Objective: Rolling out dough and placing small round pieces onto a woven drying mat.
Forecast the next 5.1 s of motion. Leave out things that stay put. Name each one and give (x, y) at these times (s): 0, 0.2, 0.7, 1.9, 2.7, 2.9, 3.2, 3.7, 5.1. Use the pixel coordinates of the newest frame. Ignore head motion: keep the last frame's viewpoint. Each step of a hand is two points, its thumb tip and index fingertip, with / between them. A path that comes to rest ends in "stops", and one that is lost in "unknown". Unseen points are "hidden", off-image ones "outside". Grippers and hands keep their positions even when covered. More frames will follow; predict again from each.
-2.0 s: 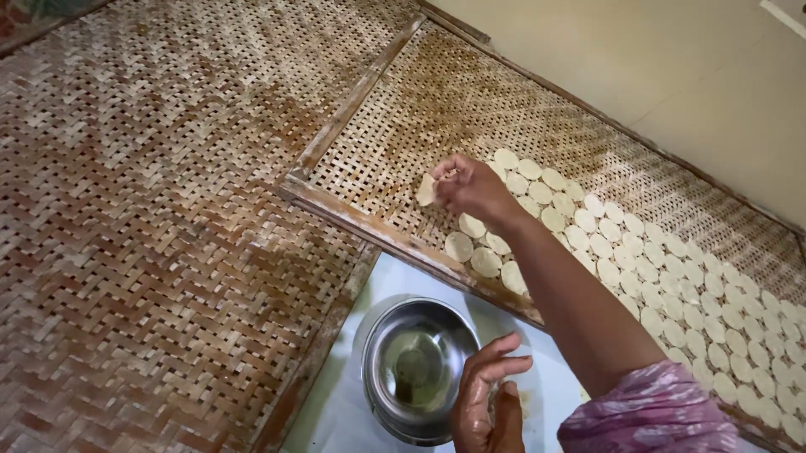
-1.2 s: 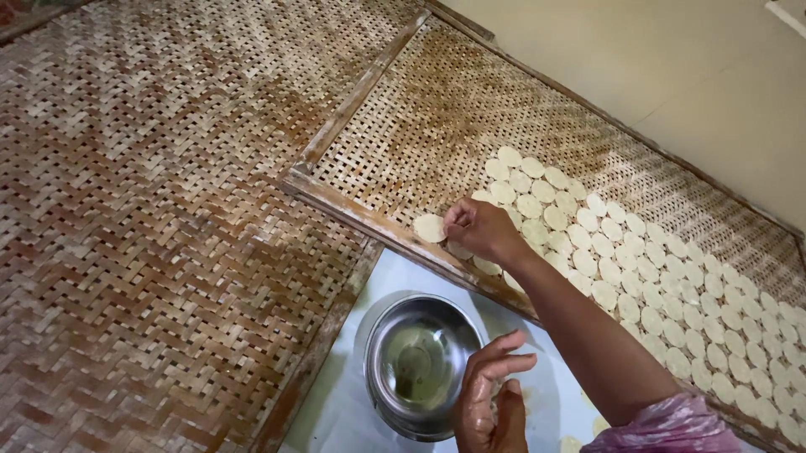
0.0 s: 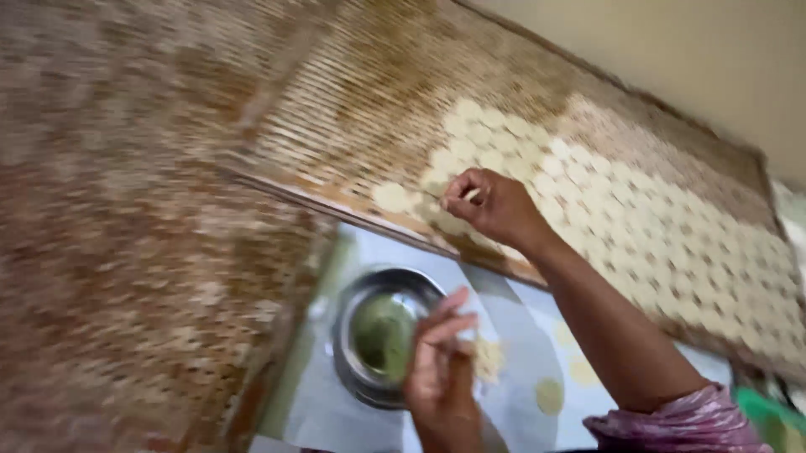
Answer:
thin round dough disc: (549, 395) (549, 395) (549, 395) (549, 395) (556, 384) (566, 333) (420, 165) (397, 166) (404, 169)
left hand: (472, 353)/(477, 328) (466, 336)/(467, 315) (485, 329)/(487, 305) (484, 330)/(493, 307) (489, 339)/(499, 317) (488, 348)/(498, 322) (476, 349)/(488, 325) (479, 358)/(491, 329) (480, 359)/(496, 329)
right hand: (448, 207)/(453, 203) (532, 249)/(534, 255) (553, 398)/(561, 385) (566, 362)/(553, 350) (567, 381)/(560, 373) (552, 314)/(546, 311) (435, 160)/(435, 158) (419, 173)/(410, 168) (421, 174)/(411, 178)

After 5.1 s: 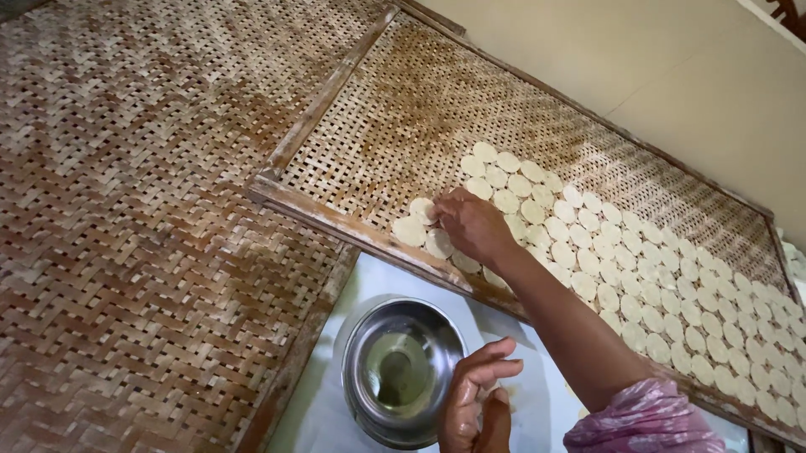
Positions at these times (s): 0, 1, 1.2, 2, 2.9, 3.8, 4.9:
thin round dough disc: (598, 411) (598, 411) (598, 411) (598, 411) (597, 389) (496, 234) (438, 193)
left hand: (499, 405)/(517, 374) (493, 389)/(499, 366) (488, 378)/(490, 357) (505, 378)/(507, 352) (502, 384)/(506, 352) (498, 405)/(513, 377) (502, 407)/(518, 384)
right hand: (444, 216)/(433, 219) (522, 254)/(510, 238) (602, 338)/(605, 332) (596, 417)/(596, 392) (608, 411)/(605, 403) (520, 223)/(510, 219) (461, 188)/(453, 187)

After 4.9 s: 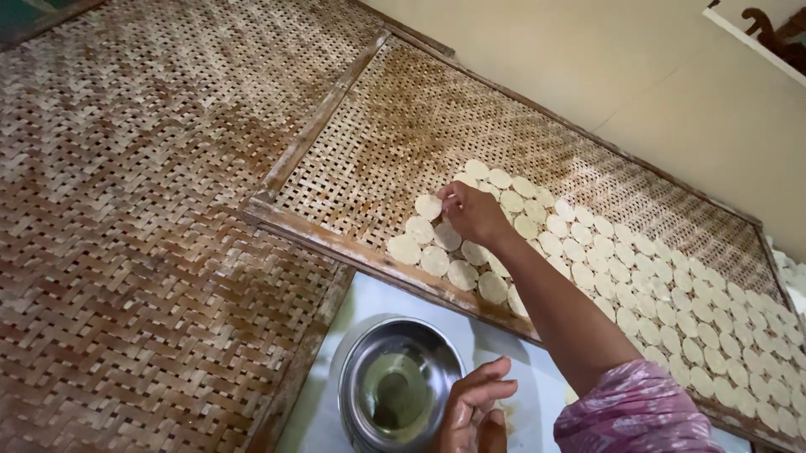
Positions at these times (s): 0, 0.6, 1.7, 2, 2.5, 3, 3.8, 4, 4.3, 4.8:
thin round dough disc: (622, 431) (622, 431) (626, 411) (646, 400) (539, 256) (432, 171) (446, 185) stops
left hand: (494, 416)/(509, 393) (492, 405)/(500, 379) (498, 386)/(495, 359) (494, 389)/(494, 361) (490, 400)/(497, 380) (507, 419)/(510, 399) (514, 427)/(513, 403) (511, 425)/(516, 405) (496, 414)/(516, 406) (502, 424)/(507, 398)
right hand: (450, 202)/(442, 200) (514, 243)/(505, 234) (628, 429)/(621, 407) (658, 407)/(648, 392) (562, 246)/(546, 245) (457, 170)/(450, 158) (470, 189)/(464, 183) (467, 191)/(465, 184) (466, 192)/(461, 187) (495, 198)/(478, 181)

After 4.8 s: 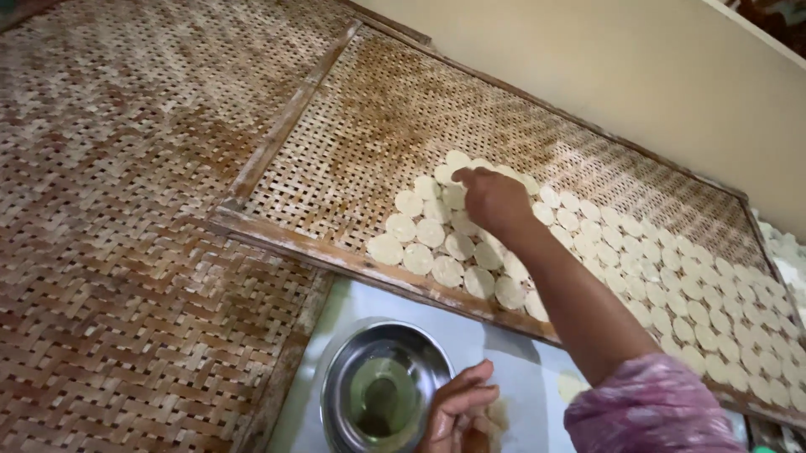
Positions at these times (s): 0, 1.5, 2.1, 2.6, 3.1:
thin round dough disc: (570, 389) (567, 354) (557, 368) (562, 367) (590, 383)
left hand: (489, 426)/(492, 399) (494, 395)/(496, 369) (496, 402)/(502, 371) stops
right hand: (474, 197)/(456, 181) (578, 363)/(569, 351) (568, 379)/(561, 372) (580, 381)/(569, 377) (581, 367)/(583, 363)

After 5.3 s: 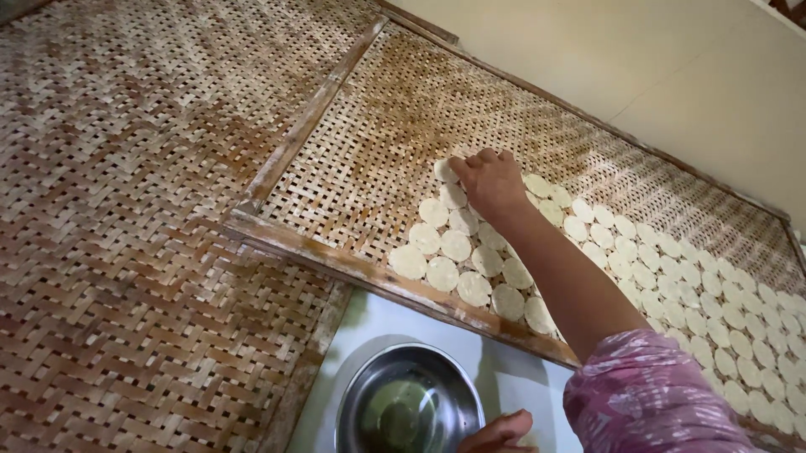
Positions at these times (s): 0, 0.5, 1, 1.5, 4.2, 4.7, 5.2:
thin round dough disc: hidden (616, 411) (616, 411) (615, 408) (448, 144) (449, 146) (459, 150)
left hand: outside/(526, 444) outside/(479, 436) outside/(488, 434) outside/(502, 434) unknown
right hand: (467, 180)/(453, 161) (613, 334)/(613, 324) (621, 423)/(636, 418) (628, 412)/(623, 402) (460, 158)/(459, 137) (472, 155)/(454, 146) (547, 213)/(528, 191)

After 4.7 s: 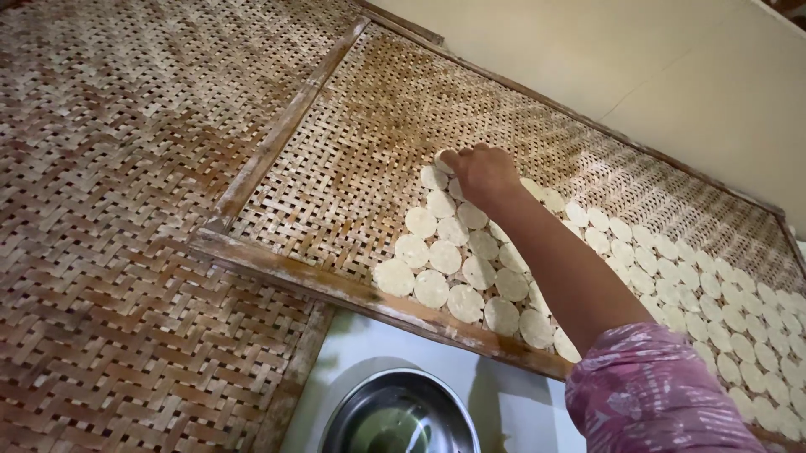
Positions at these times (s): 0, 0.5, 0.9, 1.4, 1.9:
right hand: (468, 170)/(450, 161) (550, 236)/(529, 213) outside/(554, 436) outside outside

